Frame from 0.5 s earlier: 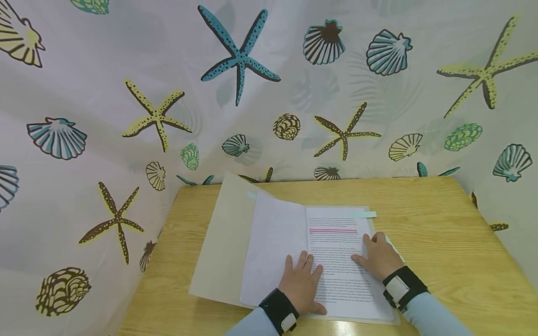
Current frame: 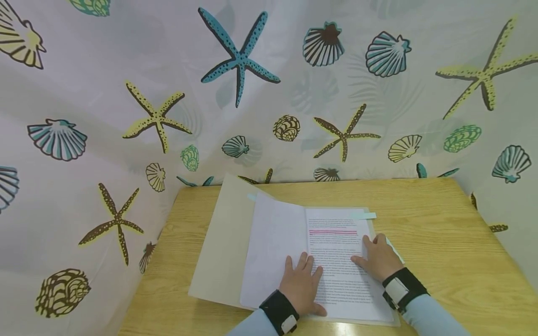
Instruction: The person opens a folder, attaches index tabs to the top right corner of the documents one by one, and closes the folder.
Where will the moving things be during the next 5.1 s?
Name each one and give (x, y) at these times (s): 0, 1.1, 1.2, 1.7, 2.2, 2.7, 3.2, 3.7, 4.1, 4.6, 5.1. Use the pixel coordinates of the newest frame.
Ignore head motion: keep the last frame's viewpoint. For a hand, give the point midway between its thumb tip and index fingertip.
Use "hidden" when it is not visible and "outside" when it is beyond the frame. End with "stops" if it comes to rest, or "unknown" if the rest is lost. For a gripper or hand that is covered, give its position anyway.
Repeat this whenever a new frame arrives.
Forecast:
printed document page: (345, 262) (345, 262) (345, 262) (343, 261) (344, 260) (339, 259) (334, 260) (320, 252) (284, 240) (275, 253) (276, 252)
right hand: (357, 244) (359, 245) (359, 245) (365, 239) (364, 234) (360, 234) (339, 245) (314, 255) (302, 251) stops

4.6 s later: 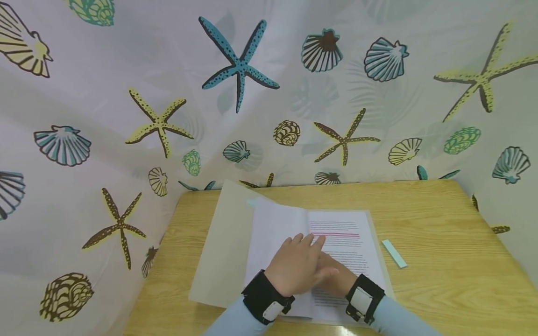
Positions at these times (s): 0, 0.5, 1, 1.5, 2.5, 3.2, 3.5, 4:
light blue index tab pad: (394, 254) (394, 254) (394, 254) (394, 254) (394, 254) (385, 247) (391, 252) (391, 252)
left hand: (328, 249) (320, 245) (304, 242) (292, 242) (321, 238) (319, 269) (318, 272) (320, 275)
right hand: (299, 255) (301, 254) (302, 265) (301, 263) (303, 265) (375, 247) (387, 250) (391, 255)

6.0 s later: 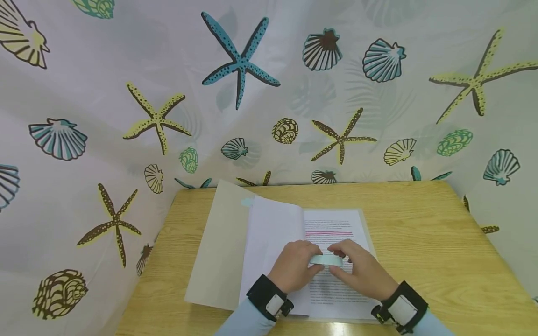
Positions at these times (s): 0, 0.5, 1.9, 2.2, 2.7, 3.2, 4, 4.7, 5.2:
light blue index tab pad: (326, 260) (325, 253) (336, 246) (335, 245) (333, 247) (334, 246) (338, 237) (344, 236) (368, 229)
single light blue index tab: hidden hidden (334, 254) (329, 253) (330, 258) (324, 254) (324, 247) (322, 248) (320, 249)
left hand: (322, 257) (324, 250) (328, 250) (331, 254) (327, 250) (323, 248) (322, 243) (319, 243) (317, 245)
right hand: (327, 254) (332, 246) (333, 243) (331, 242) (329, 244) (331, 242) (336, 233) (340, 231) (365, 224)

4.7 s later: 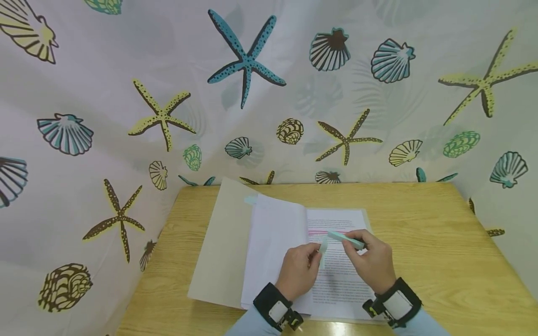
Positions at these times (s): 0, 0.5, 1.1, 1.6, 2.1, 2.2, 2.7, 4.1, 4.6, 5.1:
light blue index tab pad: (346, 240) (372, 234) (388, 243) (386, 248) (387, 247) (387, 247) (387, 247) (387, 247) (387, 247) hidden
single light blue index tab: (324, 252) (322, 253) (322, 252) (323, 252) (323, 253) (325, 253) (331, 254) (357, 233) (357, 212) (354, 212)
left hand: (321, 246) (319, 248) (320, 247) (320, 247) (322, 249) (323, 250) (332, 254) (336, 241) (342, 248) (347, 243)
right hand: (343, 235) (369, 229) (387, 238) (386, 244) (341, 251) (333, 255) (329, 257) (347, 230) (354, 208) (350, 210)

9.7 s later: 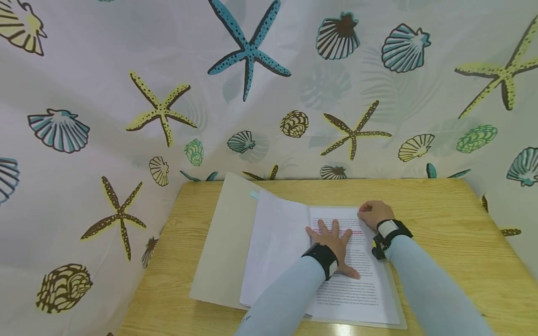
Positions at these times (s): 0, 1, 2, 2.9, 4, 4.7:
single light blue index tab: (357, 212) (358, 212) hidden (358, 212) (357, 212) (368, 215)
right hand: (357, 211) (356, 214) (356, 212) (357, 212) (359, 212) (366, 249)

